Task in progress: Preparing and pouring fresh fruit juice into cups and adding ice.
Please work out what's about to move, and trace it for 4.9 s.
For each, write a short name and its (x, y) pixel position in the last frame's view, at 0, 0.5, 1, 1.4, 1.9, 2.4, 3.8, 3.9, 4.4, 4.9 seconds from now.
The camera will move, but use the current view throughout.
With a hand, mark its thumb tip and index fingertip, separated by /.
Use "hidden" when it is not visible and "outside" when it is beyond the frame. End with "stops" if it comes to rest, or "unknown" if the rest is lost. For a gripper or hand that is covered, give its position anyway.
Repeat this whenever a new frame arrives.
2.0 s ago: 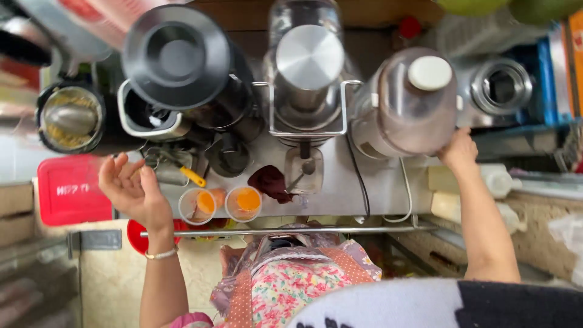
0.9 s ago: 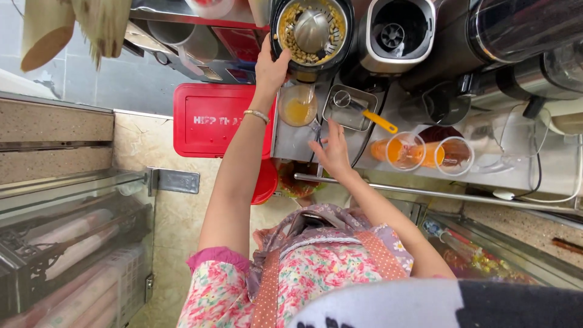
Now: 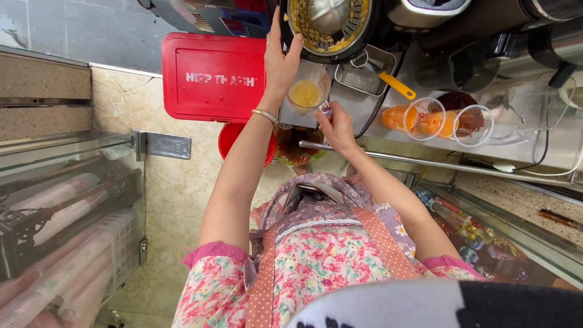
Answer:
black electric citrus juicer: (328, 23) (326, 21) (327, 19) (326, 17) (324, 7) outside (304, 8) (303, 6) (296, 1) outside
clear measuring jug: (307, 88) (312, 86) (311, 85) (311, 83) (311, 78) (311, 77) (468, 148) (468, 148) (482, 151) (520, 152)
left hand: (298, 37)/(276, 7) (298, 40)/(274, 9) (298, 39)/(275, 8) (298, 38)/(275, 7) (297, 23)/outside (297, 1)/outside outside outside outside outside
right hand: (316, 113)/(324, 112) (318, 111)/(324, 111) (317, 110)/(324, 110) (317, 109)/(324, 109) (317, 104)/(324, 103) (321, 108)/(329, 106) (475, 170)/(496, 167) (474, 171)/(495, 167) (509, 176)/(517, 176) (514, 170)/(534, 173)

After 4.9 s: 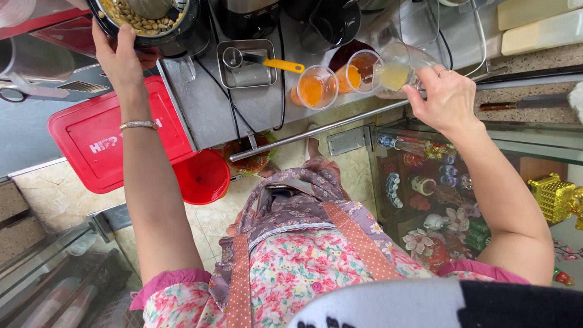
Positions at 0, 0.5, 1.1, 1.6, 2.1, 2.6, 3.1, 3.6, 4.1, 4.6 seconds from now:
black electric citrus juicer: (153, 16) (153, 19) (166, 26) (138, 2) (118, 20) stops
clear measuring jug: (403, 70) (415, 69) (218, 132) (129, 133) stops
squeeze bottle of pale yellow syrup: (537, 9) (537, 9) (537, 9) (537, 9) outside outside (385, 116) (245, 164) (235, 136) (236, 129)
left hand: (125, 29)/(102, 9) (127, 32)/(103, 11) (134, 35)/(106, 16) (120, 37)/(105, 22) (249, 48)/(208, 35) (476, 78)/(487, 43) (386, 132)/(362, 107) (265, 164)/(227, 160) (257, 140)/(217, 139) (256, 135)/(213, 135)
right hand: (406, 89)/(422, 83) (398, 97)/(411, 86) (254, 134)/(256, 129) (271, 122)/(268, 112) outside (522, 6)/outside (375, 133)/(407, 101) (255, 170)/(244, 159) (251, 168)/(248, 160) (210, 104)/(191, 76)

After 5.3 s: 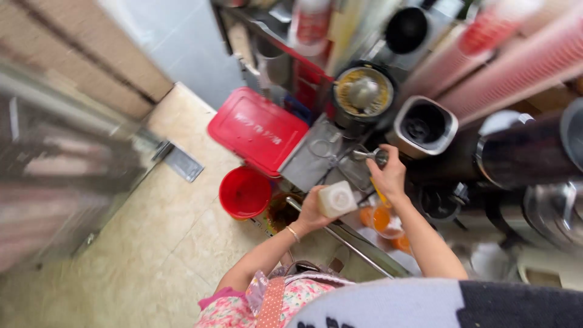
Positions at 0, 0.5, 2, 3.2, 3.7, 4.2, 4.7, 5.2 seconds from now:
squeeze bottle of pale yellow syrup: (336, 200) (372, 195) (368, 214) (379, 218) (369, 216) (365, 215) (367, 214) (381, 221)
steel jigger: (373, 157) (457, 213) (418, 224) (437, 221) (459, 221) (416, 222) (415, 222) (429, 223)
left hand: (342, 214)/(328, 187) (353, 204)/(347, 175) (339, 217)/(351, 188) (354, 225)/(358, 195) (347, 222)/(350, 193) (342, 218)/(352, 189) (343, 216)/(353, 188) (353, 225)/(357, 194)
right hand: (369, 161)/(383, 147) (417, 208)/(435, 200) (387, 221)/(403, 212) (418, 221)/(427, 211) (415, 217)/(415, 206) (390, 221)/(402, 210) (389, 219)/(401, 209) (399, 220)/(412, 209)

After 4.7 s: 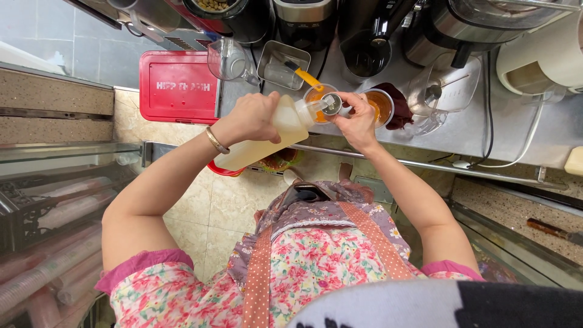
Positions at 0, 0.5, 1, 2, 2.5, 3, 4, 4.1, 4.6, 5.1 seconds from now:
squeeze bottle of pale yellow syrup: (271, 131) (286, 129) (289, 132) (313, 127) (318, 127) (341, 131) (324, 134) (321, 134) (322, 133) (339, 132)
steel jigger: (332, 105) (337, 98) (367, 75) (372, 108) (375, 110) (395, 105) (377, 110) (375, 112) (379, 111) (389, 108)
left hand: (275, 141)/(270, 108) (289, 144)/(275, 112) (293, 145)/(278, 116) (309, 136)/(310, 97) (312, 135)/(318, 97) (331, 146)/(321, 111) (318, 143)/(315, 108) (316, 143)/(315, 107) (316, 140)/(316, 107) (327, 146)/(324, 109)
right hand: (324, 115)/(330, 97) (330, 110)/(336, 90) (350, 92)/(341, 82) (361, 116)/(371, 100) (364, 118)/(376, 100) (383, 113)/(395, 93) (368, 118)/(377, 100) (364, 120)/(374, 102) (366, 120)/(377, 102) (378, 118)/(388, 101)

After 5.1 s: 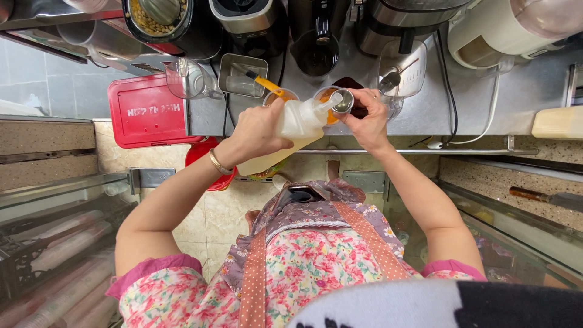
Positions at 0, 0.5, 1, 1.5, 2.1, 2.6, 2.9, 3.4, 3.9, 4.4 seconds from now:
squeeze bottle of pale yellow syrup: (287, 132) (278, 139) (234, 154) (196, 172) (281, 170) outside outside outside outside hidden
steel jigger: (342, 101) (367, 84) (335, 65) (227, 71) stops
clear plastic cup of orange juice: (281, 99) (281, 99) (281, 99) (281, 99) (281, 99) (281, 99) (281, 99) (281, 99) (286, 118) (141, 200)
left hand: (290, 148)/(280, 112) (289, 159)/(267, 132) (256, 170)/(229, 149) (227, 183)/(201, 165) (286, 185)/(277, 152) (571, 121)/(572, 71) outside (408, 133)/(422, 113) (308, 132)/(284, 98) (192, 197)/(145, 170)
right hand: (335, 113)/(341, 94) (357, 96)/(347, 87) (331, 73)/(341, 58) (239, 84)/(232, 65) (313, 159)/(309, 157) (520, 141)/(549, 154) (535, 135)/(567, 147) (464, 160)/(469, 160) (362, 119)/(364, 106) (294, 202)/(293, 195)

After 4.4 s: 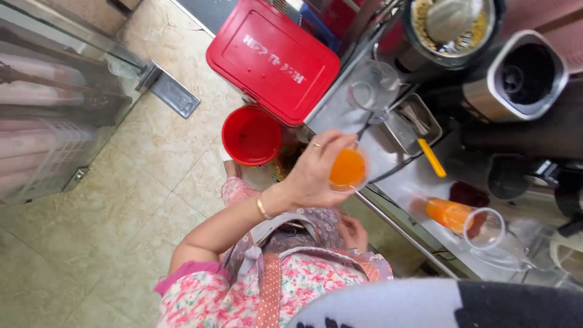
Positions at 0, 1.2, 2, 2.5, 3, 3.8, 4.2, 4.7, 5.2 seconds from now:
clear plastic cup of orange juice: (346, 169) (227, 50) (233, 51) (246, 42) (259, 54) (234, 33) (221, 35) (249, 39) (256, 40)
white plastic ice scoop: hidden hidden (280, 90) (288, 87) (292, 78) (296, 68) (271, 81) (308, 66) (300, 54)
left hand: (351, 187)/(352, 136) (240, 94)/(228, 54) (242, 98)/(230, 61) (257, 85)/(246, 46) (270, 89)/(275, 52) (245, 87)/(223, 40) (231, 87)/(210, 34) (259, 74)/(251, 30) (263, 78)/(255, 33)
right hand: (346, 221)/(347, 214) (295, 79)/(303, 62) (279, 78)/(277, 81) (308, 77)/(295, 77) (314, 79)/(308, 75) (290, 65)/(294, 62) (279, 61)/(274, 68) (332, 55)/(319, 56) (303, 59)/(310, 53)

